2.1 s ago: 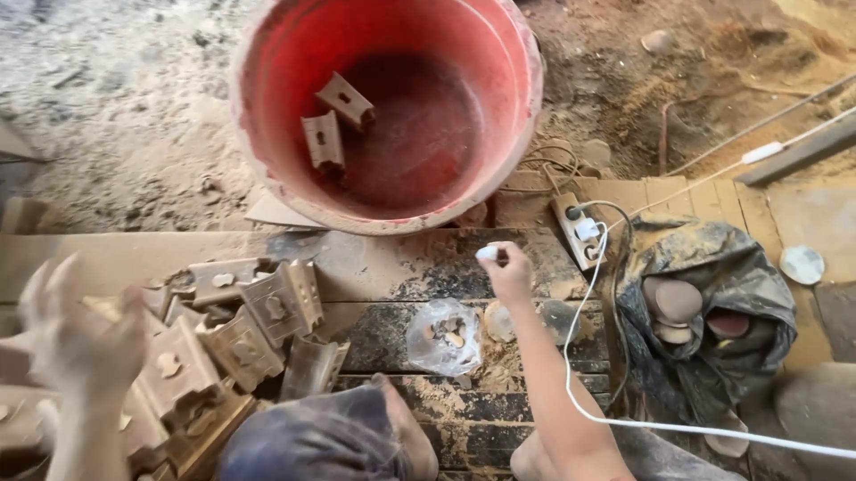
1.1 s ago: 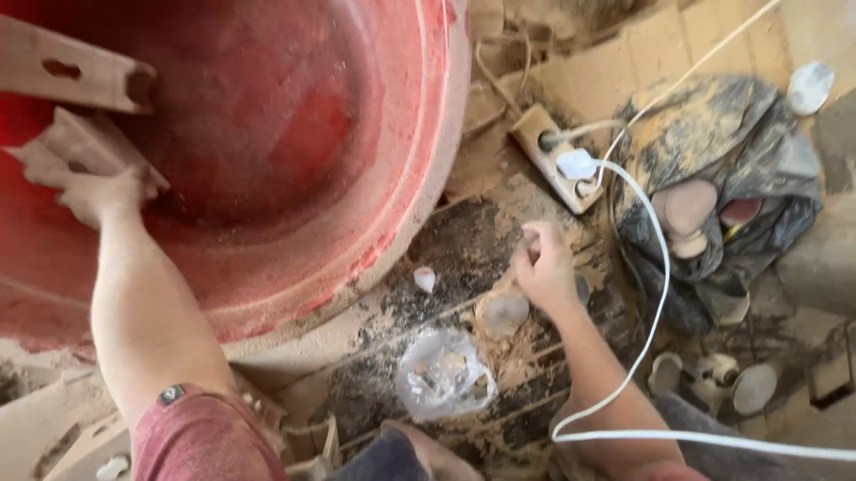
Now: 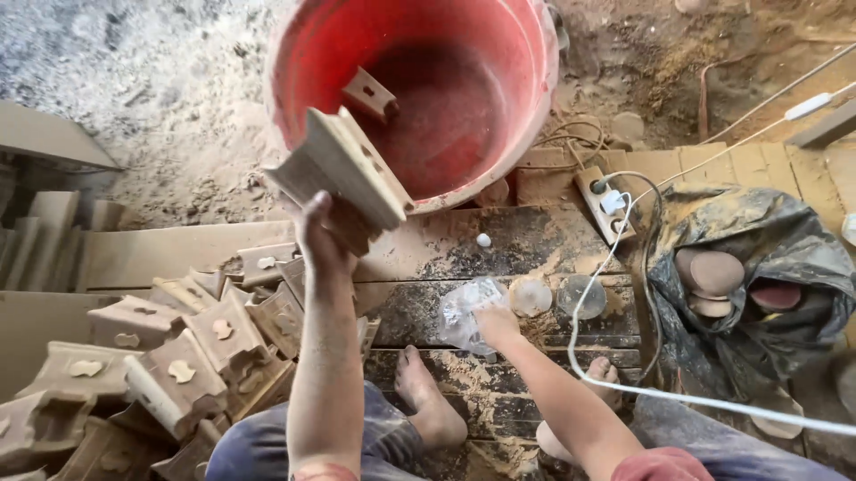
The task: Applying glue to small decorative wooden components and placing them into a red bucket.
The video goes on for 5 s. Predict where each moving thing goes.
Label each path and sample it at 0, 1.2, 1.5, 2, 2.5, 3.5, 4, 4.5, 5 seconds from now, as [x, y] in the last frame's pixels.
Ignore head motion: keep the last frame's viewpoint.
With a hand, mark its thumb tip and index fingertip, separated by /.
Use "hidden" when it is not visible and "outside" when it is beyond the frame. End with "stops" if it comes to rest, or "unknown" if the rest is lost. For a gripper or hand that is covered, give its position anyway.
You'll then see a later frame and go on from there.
carved wooden block with a slot: [341, 176] [437, 276] [441, 292] [441, 297] [442, 293] [441, 296] [441, 295] [441, 295] [440, 285]
small peanut-shaped wooden inlay: hidden [458, 292] [451, 306] [450, 306] [448, 304] [446, 307] [447, 304] [443, 305] [440, 293]
left hand: [334, 197]/[308, 163] [416, 322]/[399, 246] [424, 320]/[395, 239] [450, 308]/[391, 236] [449, 303]/[389, 238] [431, 306]/[387, 234] [447, 311]/[385, 235] [444, 310]/[383, 236] [440, 296]/[391, 235]
right hand: [481, 318]/[482, 322] [469, 305]/[468, 300] [470, 324]/[463, 316] [465, 327]/[472, 302] [452, 323]/[461, 312] [447, 331]/[453, 299] [453, 325]/[453, 297] [450, 325]/[448, 297] [450, 307]/[452, 277]

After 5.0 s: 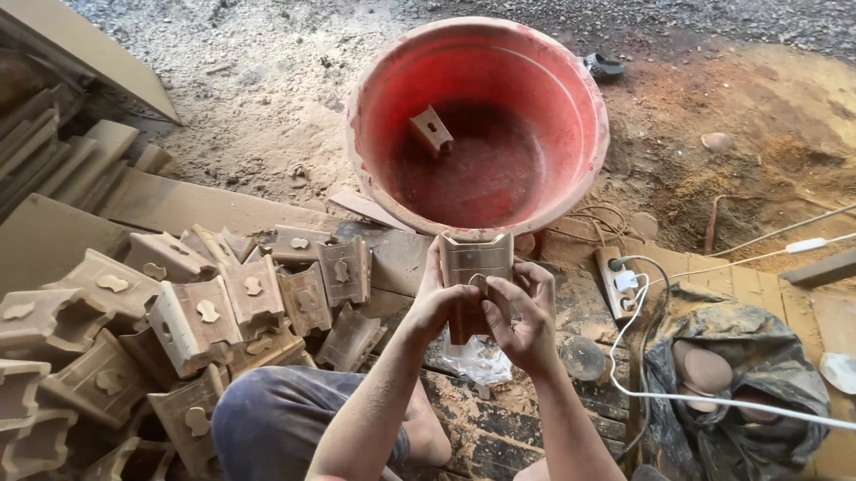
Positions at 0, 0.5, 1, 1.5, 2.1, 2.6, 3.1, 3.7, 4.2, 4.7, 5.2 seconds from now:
carved wooden block with a slot: [475, 282] [479, 286] [462, 273] [464, 270] [470, 262] [464, 261] [481, 270] [486, 277] stops
small white glue bottle: hidden hidden [504, 280] [504, 280] [504, 280] [509, 278] [560, 257] [550, 276] stops
small peanut-shaped wooden inlay: [477, 286] [481, 296] [462, 274] [468, 272] [473, 265] [468, 264] [483, 271] [488, 281] [487, 284] stops
left hand: [476, 289]/[444, 229] [482, 301]/[451, 233] [465, 276]/[441, 243] [475, 268]/[437, 240] [480, 265]/[440, 227] [474, 265]/[437, 226] [486, 273]/[449, 231] [490, 283]/[451, 239] [489, 287]/[454, 247] [490, 288]/[459, 248] [490, 290]/[462, 250]
right hand: [485, 298]/[495, 273] [489, 304]/[520, 276] [542, 292]/[549, 282] [493, 302]/[514, 287] [491, 292]/[509, 278] [498, 281]/[506, 277] [564, 265]/[565, 245] [554, 279]/[567, 262] [542, 279]/[562, 265] stops

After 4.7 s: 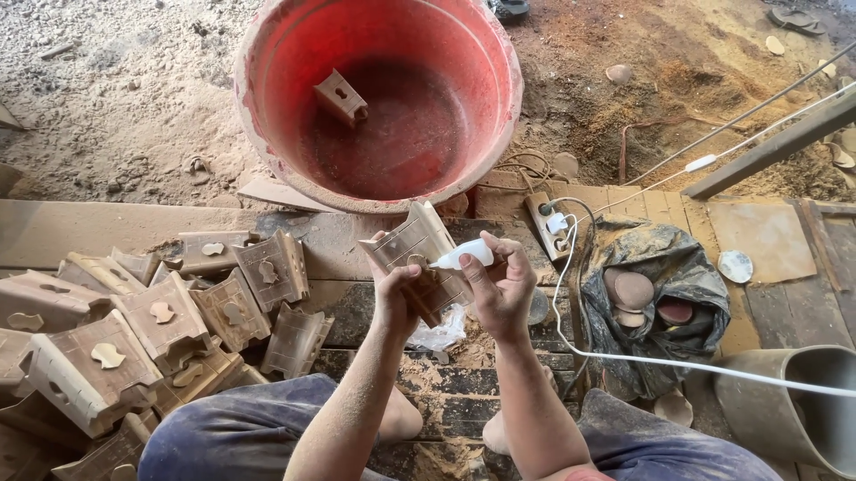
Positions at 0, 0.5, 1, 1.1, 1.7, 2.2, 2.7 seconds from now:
carved wooden block with a slot: [417, 262] [419, 262] [426, 262] [419, 247] [434, 257] [433, 265] [432, 264]
small white glue bottle: [467, 255] [471, 256] [477, 260] [476, 257] [506, 268] [491, 266] [485, 266]
small peanut-shaped wooden inlay: [419, 266] [422, 267] [427, 268] [428, 270] [438, 282] [431, 275] [433, 273]
left hand: [420, 270]/[382, 232] [421, 271]/[386, 233] [423, 270]/[406, 246] [415, 269]/[417, 271] [424, 275]/[431, 278] [424, 273]/[415, 289] [429, 273]/[414, 273]
right hand: [467, 254]/[483, 238] [468, 256]/[488, 239] [469, 260]/[490, 245] [472, 261]/[493, 247] [480, 269]/[492, 260] [483, 261]/[502, 247] [476, 266]/[495, 253]

